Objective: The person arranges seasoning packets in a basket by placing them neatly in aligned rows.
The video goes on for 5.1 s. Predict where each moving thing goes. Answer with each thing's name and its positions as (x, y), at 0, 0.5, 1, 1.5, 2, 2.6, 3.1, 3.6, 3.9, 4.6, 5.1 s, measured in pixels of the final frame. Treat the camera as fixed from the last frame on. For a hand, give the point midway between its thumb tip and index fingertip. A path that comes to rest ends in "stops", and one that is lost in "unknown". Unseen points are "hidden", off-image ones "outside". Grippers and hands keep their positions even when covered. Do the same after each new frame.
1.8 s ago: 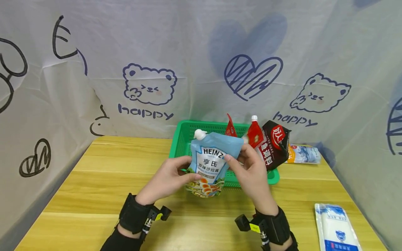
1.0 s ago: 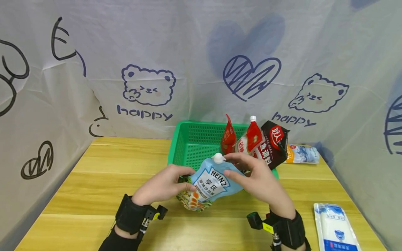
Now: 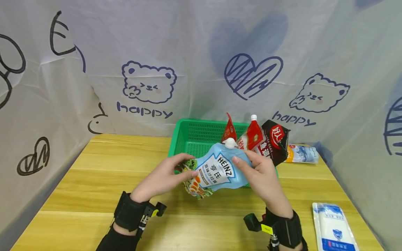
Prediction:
light blue Heinz salad dressing pouch: (215, 170) (220, 149) (217, 140) (215, 142) (213, 146) (215, 149) (214, 148) (216, 142) stops
left hand: (196, 163) (183, 149) (175, 153) (172, 155) stops
right hand: (229, 155) (234, 136) (223, 127) (215, 127) (214, 132) (215, 133) (212, 124) (234, 114) (273, 117) (310, 139) (305, 155)

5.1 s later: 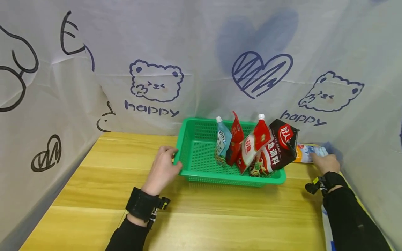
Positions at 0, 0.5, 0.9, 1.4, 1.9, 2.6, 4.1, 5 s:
blue salt bag with orange stripe: (306, 153) (306, 154) (307, 158) (314, 166) (319, 179) (326, 207) (228, 196) (207, 180)
right hand: (314, 156) (316, 156) (317, 156) (324, 155) (330, 160) (343, 185) (252, 174) (232, 162)

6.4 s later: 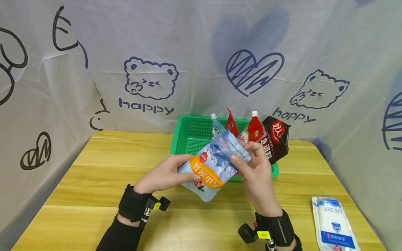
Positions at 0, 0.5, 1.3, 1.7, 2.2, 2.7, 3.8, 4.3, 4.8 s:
blue salt bag with orange stripe: (212, 166) (212, 174) (212, 176) (215, 170) (215, 167) (215, 165) (212, 181) (211, 176) (208, 170)
left hand: (201, 170) (201, 176) (199, 174) (198, 165) (200, 167) (197, 162) (200, 176) (199, 166) (192, 156)
right hand: (235, 151) (228, 153) (225, 161) (231, 156) (232, 154) (232, 152) (211, 173) (214, 168) (213, 162)

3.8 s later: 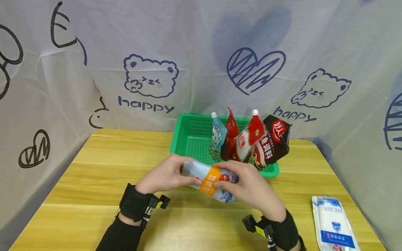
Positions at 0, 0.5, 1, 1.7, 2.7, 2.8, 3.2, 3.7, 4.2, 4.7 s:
blue salt bag with orange stripe: (212, 181) (211, 175) (208, 170) (203, 181) (196, 145) (196, 140) (199, 135) (205, 141) stops
left hand: (200, 175) (199, 165) (192, 155) (193, 163) (191, 123) (193, 120) (199, 121) (205, 125) stops
right hand: (211, 172) (214, 167) (213, 162) (202, 173) (215, 164) (214, 167) stops

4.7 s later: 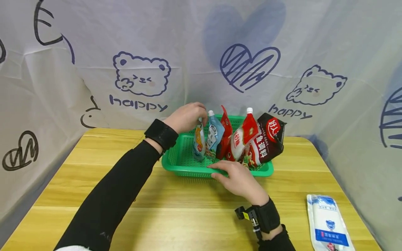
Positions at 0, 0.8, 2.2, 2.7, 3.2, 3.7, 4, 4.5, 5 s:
blue salt bag with orange stripe: (199, 140) (180, 143) stops
white salt bag with blue label: (329, 223) (329, 223) (329, 223) (329, 223) (325, 223) (325, 224) (321, 223) (314, 221) (306, 213)
left hand: (201, 125) (189, 149) (189, 169) stops
right hand: (208, 168) (208, 168) (267, 154) (303, 176) (319, 210) (319, 209) (317, 206) (312, 197) (308, 183)

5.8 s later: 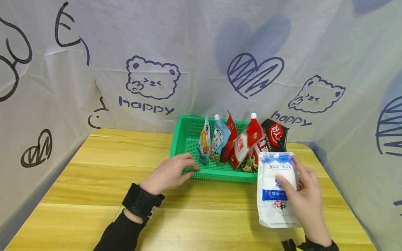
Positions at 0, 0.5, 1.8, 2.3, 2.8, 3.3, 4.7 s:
white salt bag with blue label: (278, 189) (246, 177) (213, 169) (203, 176) (206, 174) (207, 168) (213, 178)
left hand: (195, 171) (195, 171) (193, 144) (196, 148) (194, 147) (190, 144) (196, 164)
right hand: (280, 163) (248, 154) (214, 147) (202, 154) (207, 153) (210, 159) (209, 169)

